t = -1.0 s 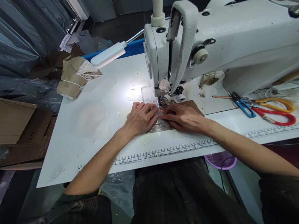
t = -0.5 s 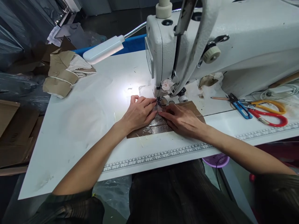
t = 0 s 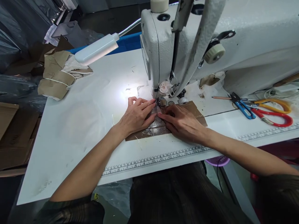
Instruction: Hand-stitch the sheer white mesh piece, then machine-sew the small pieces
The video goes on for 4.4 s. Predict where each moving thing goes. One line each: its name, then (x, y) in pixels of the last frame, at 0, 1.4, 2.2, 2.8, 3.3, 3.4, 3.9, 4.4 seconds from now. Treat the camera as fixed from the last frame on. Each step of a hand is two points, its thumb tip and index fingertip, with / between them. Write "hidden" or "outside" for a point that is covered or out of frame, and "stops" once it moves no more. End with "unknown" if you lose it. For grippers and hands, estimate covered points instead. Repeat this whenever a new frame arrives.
sheer white mesh piece: (155, 113) (155, 111) (154, 109) (152, 107) (151, 104) (151, 103) (149, 98) (147, 96)
left hand: (155, 114)/(158, 107) (152, 113)/(154, 107) (155, 124)/(158, 123) (157, 125)/(157, 122) (157, 123)/(157, 116) (157, 122)/(157, 114) (159, 120)/(157, 108) (160, 119)/(155, 105)
right hand: (167, 122)/(159, 116) (166, 121)/(159, 116) (165, 120)/(159, 116) (165, 119)/(158, 113) (164, 117)/(158, 111) (165, 116)/(159, 112) (167, 114)/(163, 110) (171, 110)/(173, 104)

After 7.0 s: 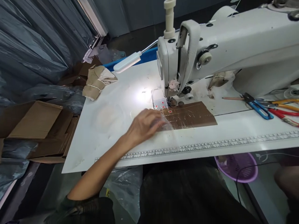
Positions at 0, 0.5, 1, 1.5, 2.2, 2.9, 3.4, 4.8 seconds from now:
sheer white mesh piece: (164, 128) (151, 111) (134, 97) (133, 96) (132, 108) (162, 127) (161, 114) (164, 111)
left hand: (165, 126)/(163, 121) (148, 103)/(146, 101) (128, 91)/(125, 94) (126, 89)/(122, 89) (131, 90)/(131, 106) (158, 121)/(152, 123) (157, 105)/(160, 103) (165, 118)/(166, 119)

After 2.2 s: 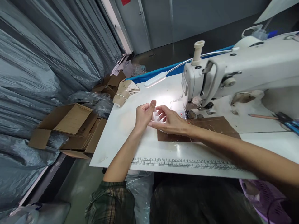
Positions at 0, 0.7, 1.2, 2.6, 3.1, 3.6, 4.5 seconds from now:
sheer white mesh piece: (156, 116) (182, 136) (180, 124) (182, 121) (184, 122) stops
left hand: (157, 101)/(154, 114) (179, 130)/(172, 131) (177, 115)/(180, 114) (184, 128)/(185, 130) (184, 128)/(187, 128) (183, 128)/(186, 129) (184, 130)/(186, 131)
right hand: (152, 123)/(155, 113) (192, 134)/(189, 134) (192, 122)/(196, 126) (193, 125)/(185, 122) (195, 127)/(186, 124) (196, 126)/(187, 123) (198, 128)/(188, 126)

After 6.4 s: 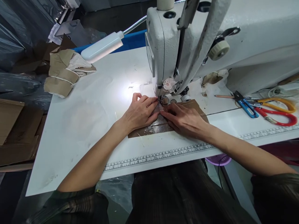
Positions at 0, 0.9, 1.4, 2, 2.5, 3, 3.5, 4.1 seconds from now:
sheer white mesh piece: (156, 110) (156, 110) (157, 109) (156, 110) (156, 107) (154, 103) (153, 100) (152, 97)
left hand: (157, 113)/(160, 106) (158, 114)/(161, 106) (158, 114)/(161, 106) (157, 120)/(159, 121) (158, 122)/(160, 122) (158, 121)/(159, 119) (158, 119)/(159, 113) (160, 116)/(157, 107)

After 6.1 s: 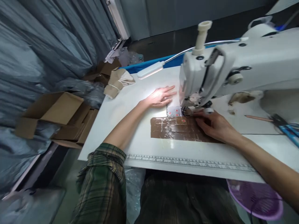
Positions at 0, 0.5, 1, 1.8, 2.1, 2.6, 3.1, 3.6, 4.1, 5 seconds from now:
sheer white mesh piece: hidden hidden (123, 114) (170, 127) (173, 126) (167, 121) (157, 107) (150, 99) (149, 102) (175, 132)

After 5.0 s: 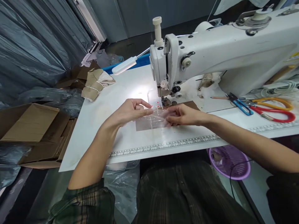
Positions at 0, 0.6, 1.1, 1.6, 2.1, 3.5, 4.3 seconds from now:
sheer white mesh piece: (156, 119) (156, 113) (159, 110) stops
left hand: (156, 112)/(151, 111) (154, 102)/(153, 100) (163, 124)/(163, 107) (159, 113)/(161, 105) (159, 115)/(161, 117) (159, 118)/(162, 119) (157, 112)/(159, 112)
right hand: (165, 121)/(162, 121) (165, 110)/(167, 112) (166, 107)/(169, 110) (165, 113)/(163, 112) (169, 110)/(162, 109) (172, 107)/(165, 107) (169, 119)/(162, 118)

